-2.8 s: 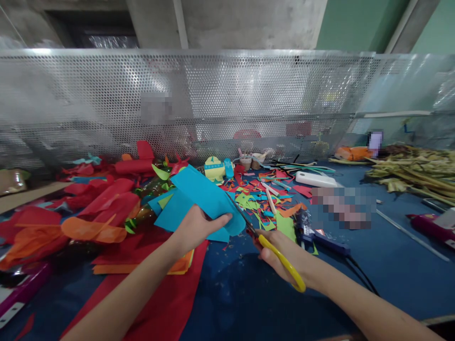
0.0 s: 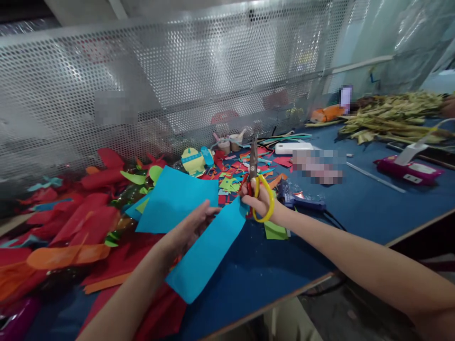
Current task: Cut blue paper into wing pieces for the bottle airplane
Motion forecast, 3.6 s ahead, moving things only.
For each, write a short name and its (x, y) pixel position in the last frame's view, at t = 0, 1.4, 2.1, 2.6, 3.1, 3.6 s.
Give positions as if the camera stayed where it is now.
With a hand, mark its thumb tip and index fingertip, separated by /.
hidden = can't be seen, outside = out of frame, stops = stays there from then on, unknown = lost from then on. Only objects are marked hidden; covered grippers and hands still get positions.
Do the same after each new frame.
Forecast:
yellow-handled scissors: hidden (237, 222) (238, 222) (237, 222) (237, 220) (242, 202)
folded blue paper strip: hidden (216, 233) (217, 233) (219, 236) (219, 233) (218, 217)
left hand: (212, 199)/(226, 213) (200, 198)/(200, 211) (201, 199)/(205, 204) (202, 198)/(208, 199) (203, 199)/(207, 205) (206, 195)/(203, 204)

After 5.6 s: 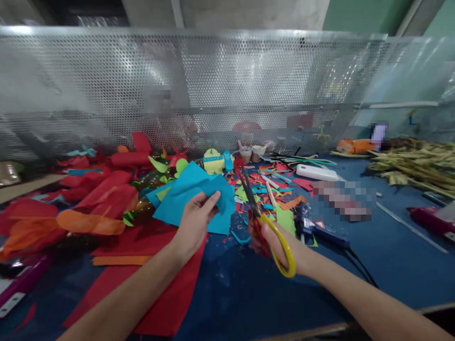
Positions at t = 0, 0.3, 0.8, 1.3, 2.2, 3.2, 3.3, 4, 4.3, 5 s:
yellow-handled scissors: (260, 220) (258, 228) (258, 230) stops
folded blue paper strip: (215, 192) (203, 174) (206, 173) (206, 174) (206, 176) (216, 195) (208, 183) (215, 185) stops
left hand: (225, 194)/(211, 205) (225, 195)/(209, 209) (225, 197)/(214, 212) (226, 197)/(217, 212) (226, 198)/(209, 216) (218, 189)/(207, 201) (220, 190)/(209, 189) (228, 196)/(215, 199) unknown
right hand: (259, 225)/(250, 238) (256, 239)/(259, 251) (256, 248)/(258, 253) (254, 251)/(258, 254) (255, 243)/(260, 247) (251, 245)/(262, 247) (252, 247)/(261, 249) (257, 251)/(257, 249) (255, 247)/(258, 247) (255, 247)/(261, 248)

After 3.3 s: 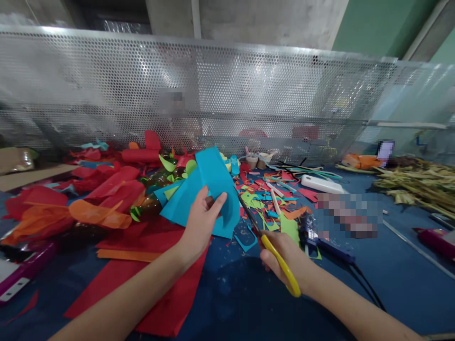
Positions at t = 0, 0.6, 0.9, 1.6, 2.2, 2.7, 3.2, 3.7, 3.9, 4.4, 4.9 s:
folded blue paper strip: (219, 185) (226, 187) (226, 188) (226, 189) (226, 188) (223, 193) (233, 200) (236, 204) stops
left hand: (230, 193)/(219, 190) (238, 199)/(225, 201) unknown
right hand: (260, 252)/(266, 256) (266, 256)/(263, 256) (264, 252)/(264, 253) (263, 252)/(266, 255) (264, 250)/(268, 254) (267, 262)/(260, 262) (272, 260)/(255, 255) (271, 257)/(261, 257) (272, 258)/(266, 259) stops

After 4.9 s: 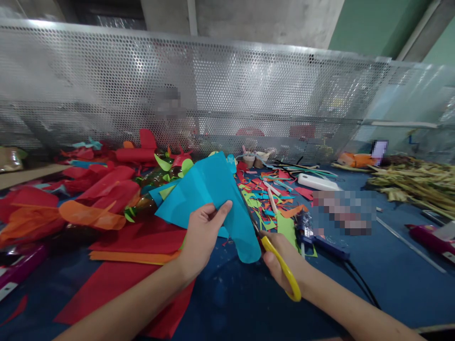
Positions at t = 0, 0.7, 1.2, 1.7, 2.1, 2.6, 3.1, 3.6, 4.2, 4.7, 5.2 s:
folded blue paper strip: (232, 204) (233, 205) (232, 205) (228, 207) (229, 214) (235, 220) (238, 223) (237, 222) (236, 226) (237, 230) (238, 232)
left hand: (230, 202)/(212, 222) (230, 202)/(212, 223) (231, 203)/(212, 223) (226, 196)/(216, 212) (230, 199)/(225, 209) (236, 204)/(230, 215) (236, 203)/(233, 209) (236, 204)/(234, 206) (230, 199)/(227, 200) (234, 203)/(230, 207) (234, 202)/(230, 209)
right hand: (265, 256)/(265, 257) (263, 255)/(264, 258) (263, 254)/(264, 258) (263, 257)/(265, 261) (266, 258)/(263, 265) (266, 254)/(261, 258) (266, 255)/(262, 260) (264, 253)/(263, 260) (267, 263)/(260, 266) (267, 262)/(260, 263) (266, 256)/(262, 260)

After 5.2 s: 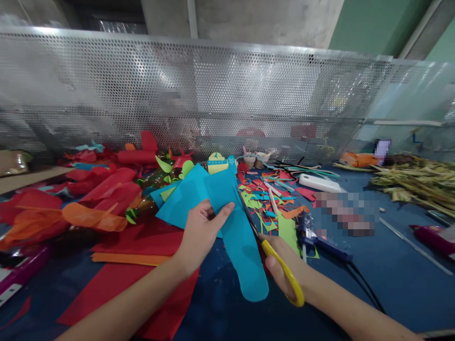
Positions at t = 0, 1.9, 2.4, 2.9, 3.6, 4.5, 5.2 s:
folded blue paper strip: (239, 234) (243, 240) (245, 243) (243, 240) (241, 240) (245, 242) (246, 245)
left hand: (235, 204)/(231, 210) (231, 204)/(223, 220) (231, 204)/(223, 221) (231, 204)/(227, 219) (232, 203)/(231, 208) (236, 205)/(238, 208) (238, 206)/(238, 207)
right hand: (267, 258)/(263, 262) (271, 262)/(272, 265) (269, 257)/(267, 265) (266, 260)/(263, 262) (266, 261)/(263, 263) unknown

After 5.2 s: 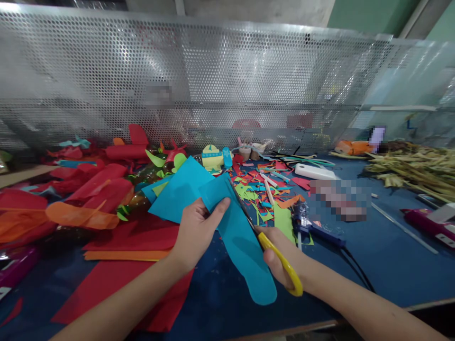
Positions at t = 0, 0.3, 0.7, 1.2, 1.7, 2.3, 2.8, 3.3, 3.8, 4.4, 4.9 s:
folded blue paper strip: (240, 237) (241, 239) (241, 243) (241, 242) (237, 237) (242, 245) (244, 249) (243, 250) (233, 240) (218, 233) (210, 224)
left hand: (230, 199)/(231, 200) (231, 199)/(233, 195) (232, 199)/(233, 195) (231, 198)/(231, 198) (228, 197)/(228, 207) (233, 199)/(235, 205) (233, 199)/(237, 201) (233, 199)/(237, 201) (231, 197)/(231, 201) (226, 193)/(224, 204) (225, 191)/(221, 202)

